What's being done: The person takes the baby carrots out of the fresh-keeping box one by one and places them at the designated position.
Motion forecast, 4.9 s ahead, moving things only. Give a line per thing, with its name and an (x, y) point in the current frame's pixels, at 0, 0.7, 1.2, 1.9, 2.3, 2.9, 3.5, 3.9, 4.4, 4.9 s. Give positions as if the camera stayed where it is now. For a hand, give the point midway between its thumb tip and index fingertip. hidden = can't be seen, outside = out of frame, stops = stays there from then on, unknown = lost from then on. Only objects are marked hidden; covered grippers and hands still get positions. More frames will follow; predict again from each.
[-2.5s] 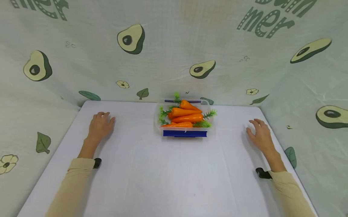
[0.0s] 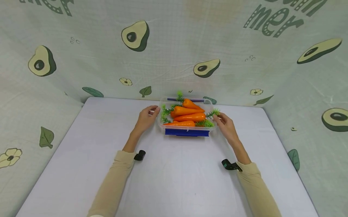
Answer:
clear plastic box with blue latches: (187, 117) (187, 117) (185, 119) (179, 123) (175, 126) (170, 130) stops
left hand: (159, 108) (159, 109) (156, 111) (150, 115) (146, 117) (139, 122) (139, 119) (141, 115) stops
right hand: (217, 114) (217, 116) (215, 118) (210, 122) (206, 125) (202, 129) (200, 127) (194, 119) (183, 117) (174, 116)

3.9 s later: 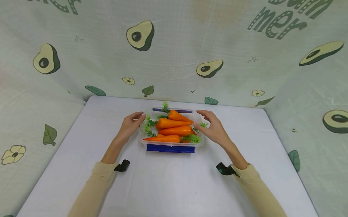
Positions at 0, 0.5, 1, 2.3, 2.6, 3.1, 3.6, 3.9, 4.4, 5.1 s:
orange carrot with green top: (178, 116) (178, 116) (178, 116) (177, 118) (178, 117) (181, 114) (187, 109) (194, 104) (209, 103) (222, 111)
right hand: (197, 119) (185, 116) (176, 116) (174, 117) (175, 117) (177, 113) (187, 102) (197, 96) (216, 94) (231, 103)

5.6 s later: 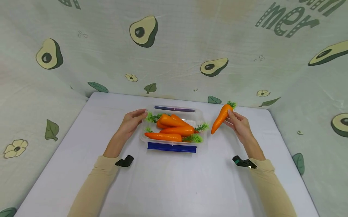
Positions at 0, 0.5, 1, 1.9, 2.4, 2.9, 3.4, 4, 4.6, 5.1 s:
orange carrot with green top: (221, 118) (215, 123) (212, 123) (207, 119) stops
right hand: (231, 111) (223, 116) (218, 117) (215, 119) (212, 121) (213, 121) (213, 114) (196, 117) (186, 129) (185, 133)

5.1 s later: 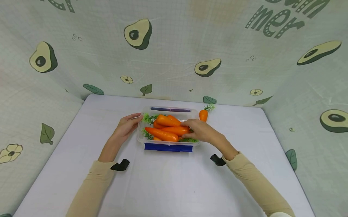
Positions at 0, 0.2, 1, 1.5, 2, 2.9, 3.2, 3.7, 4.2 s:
orange carrot with green top: (176, 130) (178, 129) (188, 117) (202, 111) (215, 111) (221, 119) (218, 120) (214, 121) (211, 122)
right hand: (182, 133) (184, 132) (197, 122) (210, 118) (222, 118) (228, 124) (223, 125) (219, 127) (216, 128)

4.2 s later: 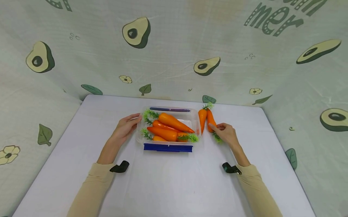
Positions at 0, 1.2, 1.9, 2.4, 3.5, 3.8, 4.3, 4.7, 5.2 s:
orange carrot with green top: (174, 122) (174, 122) (174, 122) (171, 120) (172, 119) (173, 116) (184, 109) (196, 105) (212, 106)
right hand: (216, 128) (207, 112) (183, 115) (171, 119) (171, 120) (173, 115) (187, 107) (200, 103) (217, 105)

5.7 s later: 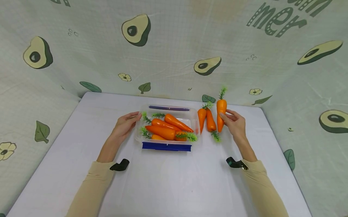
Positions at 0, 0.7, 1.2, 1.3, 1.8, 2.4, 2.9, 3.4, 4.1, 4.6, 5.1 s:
orange carrot with green top: (221, 115) (221, 122) stops
orange carrot with green top: (162, 133) (162, 133) (162, 133) (162, 133) (162, 133) (162, 133) (162, 133) (162, 133) (162, 133) (162, 132) (166, 126)
right hand: (226, 112) (226, 120) (223, 123) (223, 123) (226, 122) (218, 117) (203, 115) (185, 120) (167, 131) (166, 134) (171, 130)

